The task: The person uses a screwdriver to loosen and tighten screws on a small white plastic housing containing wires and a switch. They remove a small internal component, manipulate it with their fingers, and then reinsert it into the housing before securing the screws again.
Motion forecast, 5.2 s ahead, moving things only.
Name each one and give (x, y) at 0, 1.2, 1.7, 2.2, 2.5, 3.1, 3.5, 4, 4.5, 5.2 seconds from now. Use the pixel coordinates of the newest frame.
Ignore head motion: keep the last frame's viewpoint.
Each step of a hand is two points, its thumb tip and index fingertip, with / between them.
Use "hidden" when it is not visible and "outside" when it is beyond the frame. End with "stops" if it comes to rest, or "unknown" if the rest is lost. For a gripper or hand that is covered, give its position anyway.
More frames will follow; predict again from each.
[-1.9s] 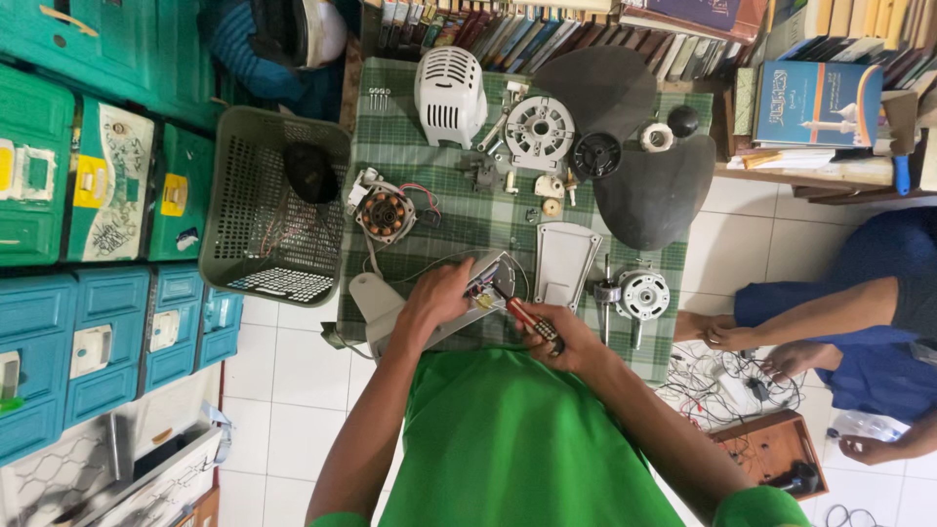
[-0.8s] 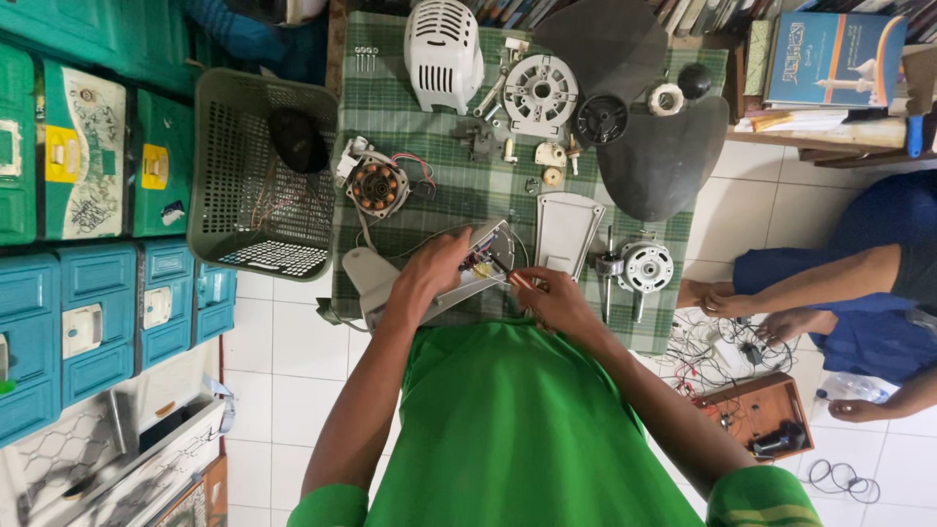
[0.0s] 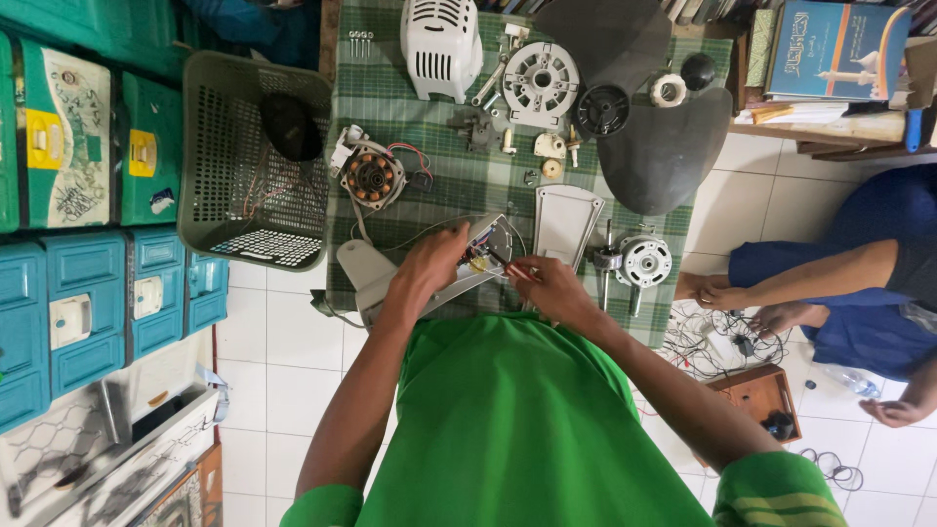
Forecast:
right hand: (516, 280)/(510, 265) (521, 277)/(515, 270) (527, 267)/(515, 272) (518, 284)/(519, 272) (522, 264)/(512, 268) (525, 278)/(507, 258) (525, 261)/(510, 269) (512, 284)/(515, 270) (516, 271)/(510, 265) (519, 266)/(511, 269)

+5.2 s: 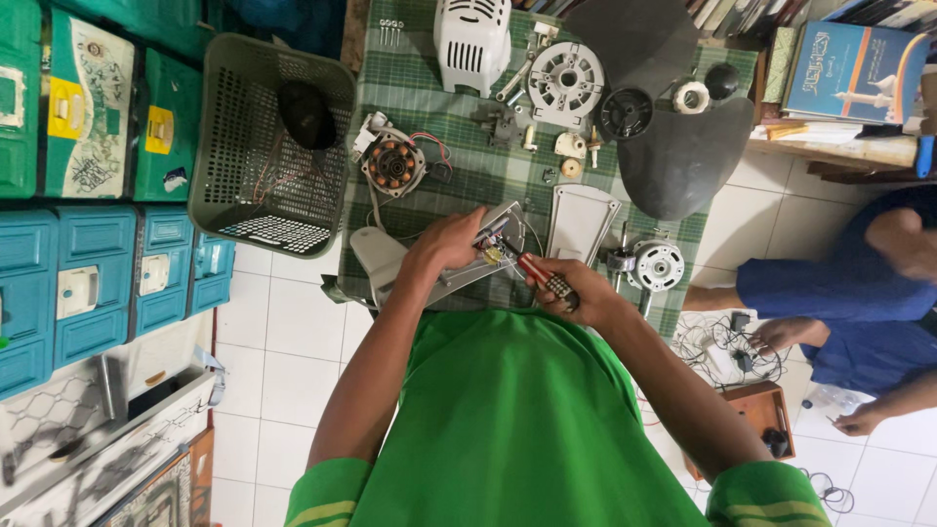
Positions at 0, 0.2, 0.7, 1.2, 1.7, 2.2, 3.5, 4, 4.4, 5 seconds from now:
red-handled screwdriver: (539, 274) (538, 268) (535, 270) (535, 277) (538, 269) (540, 264) (541, 256) (541, 256) (542, 265) (576, 259)
right hand: (538, 263)/(528, 265) (531, 274)/(530, 256) (531, 266)/(525, 262) (539, 261)/(526, 268) (529, 272)/(536, 252) (551, 260)/(534, 256) (547, 276)/(564, 217) (545, 266)/(565, 236) (554, 288)/(557, 260) (561, 279)/(593, 244)

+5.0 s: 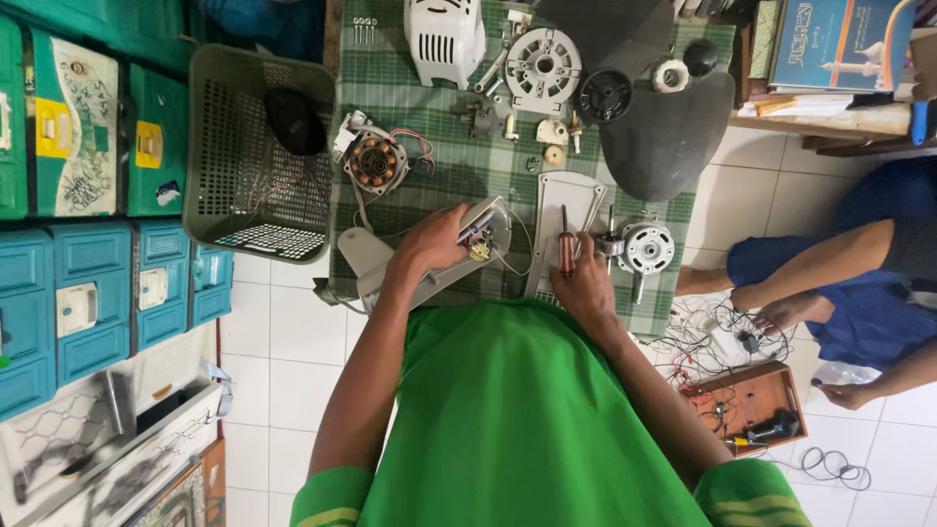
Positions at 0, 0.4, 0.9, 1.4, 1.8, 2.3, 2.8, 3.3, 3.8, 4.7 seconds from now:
right hand: (555, 270)/(585, 232) (552, 256)/(581, 223) (538, 245)/(538, 233) (488, 237)/(492, 235) (487, 237)/(494, 232) (487, 236)/(494, 234) (486, 238)/(494, 235) (505, 247)/(508, 243) (665, 226)/(668, 223) (664, 225)/(663, 217)

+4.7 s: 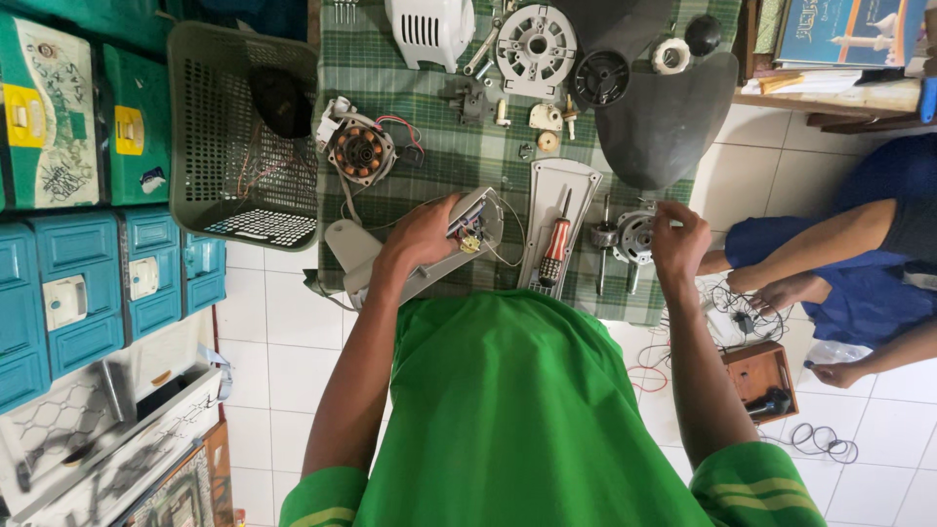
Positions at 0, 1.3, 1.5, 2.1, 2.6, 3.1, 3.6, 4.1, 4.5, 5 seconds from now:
small round switch part with pull cord: hidden hidden hidden (495, 226) (514, 222) (550, 220) (551, 219) (546, 222) (530, 211) (516, 208)
left hand: (460, 244)/(458, 196) (446, 239)/(460, 206) (444, 235)/(459, 203) (440, 236)/(460, 205) (441, 234)/(458, 208) (439, 234)/(457, 207) (448, 242)/(460, 207) (443, 253)/(461, 205) (442, 240)/(461, 203) (439, 236)/(462, 202)
right hand: (664, 211)/(663, 203) (567, 235)/(569, 219) (491, 255)/(499, 223) (501, 240)/(506, 222) (522, 236)/(531, 219) (554, 235)/(561, 224) (559, 228)/(549, 225) (553, 234)/(550, 225) (536, 226)/(543, 207) (520, 221)/(528, 198)

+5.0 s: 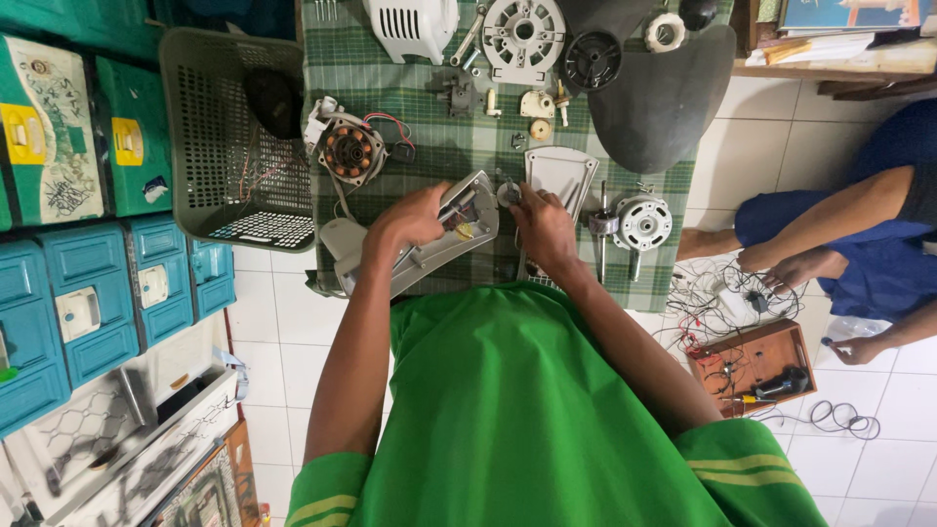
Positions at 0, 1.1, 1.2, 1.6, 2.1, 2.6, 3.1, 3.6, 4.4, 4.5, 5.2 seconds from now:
white plastic fan housing: (438, 236) (439, 235) (440, 235) (442, 232) (448, 242) (450, 245) (453, 244) (454, 243) (455, 243) (452, 245) (399, 289)
small round switch part with pull cord: (509, 195) (510, 195) (510, 194) (517, 199) (554, 224) (563, 249) (546, 267) (541, 265) (533, 268) (532, 266) (516, 263)
left hand: (433, 228)/(455, 192) (432, 226)/(454, 196) (431, 226)/(455, 195) (433, 225)/(456, 194) (440, 242)/(453, 194) (442, 247)/(451, 198) (445, 247)/(453, 199) (449, 247)/(454, 199) (446, 250)/(453, 201) (443, 252)/(449, 201) (483, 255)/(522, 211)
right hand: (514, 208)/(521, 185) (511, 218)/(525, 192) (506, 215)/(523, 184) (514, 215)/(528, 194) (547, 248)/(571, 217) (549, 279)/(582, 244) (533, 298)/(570, 257) (530, 294)/(560, 252) (530, 295)/(552, 253) (532, 293)/(555, 250) (518, 295)/(529, 251)

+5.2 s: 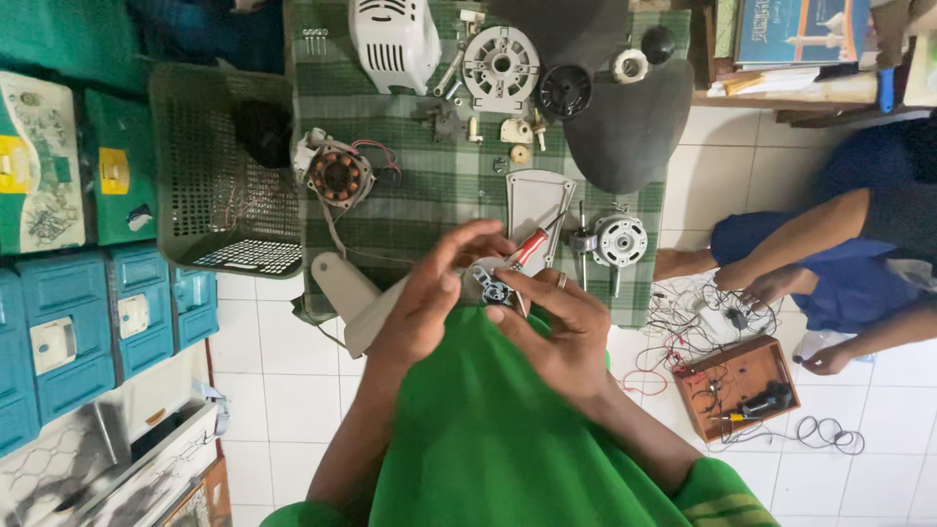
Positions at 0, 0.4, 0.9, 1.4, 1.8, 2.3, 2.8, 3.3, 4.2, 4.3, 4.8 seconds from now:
small round switch part with pull cord: (490, 283) (463, 271) (441, 280) (427, 271) (425, 266) (420, 269) (416, 268) (459, 276) (461, 295) (468, 290) (468, 294)
left hand: (453, 278)/(492, 233) (421, 231)/(482, 246) (416, 221)/(443, 266) (402, 219)/(414, 257) (402, 215)/(411, 255) (392, 217)/(399, 257) (382, 221)/(396, 255) (408, 267)/(457, 228) (445, 249)/(470, 273) (453, 248)/(480, 272) (461, 255)/(480, 271)
right hand: (494, 314)/(503, 271) (495, 299)/(498, 266) (479, 293)/(480, 283) (461, 285)/(469, 283) (458, 285)/(462, 286) (455, 294)/(459, 295) (445, 303)/(447, 300) (496, 275)/(488, 267) (490, 283)/(491, 268) (494, 279)/(497, 265) (513, 274)/(512, 270)

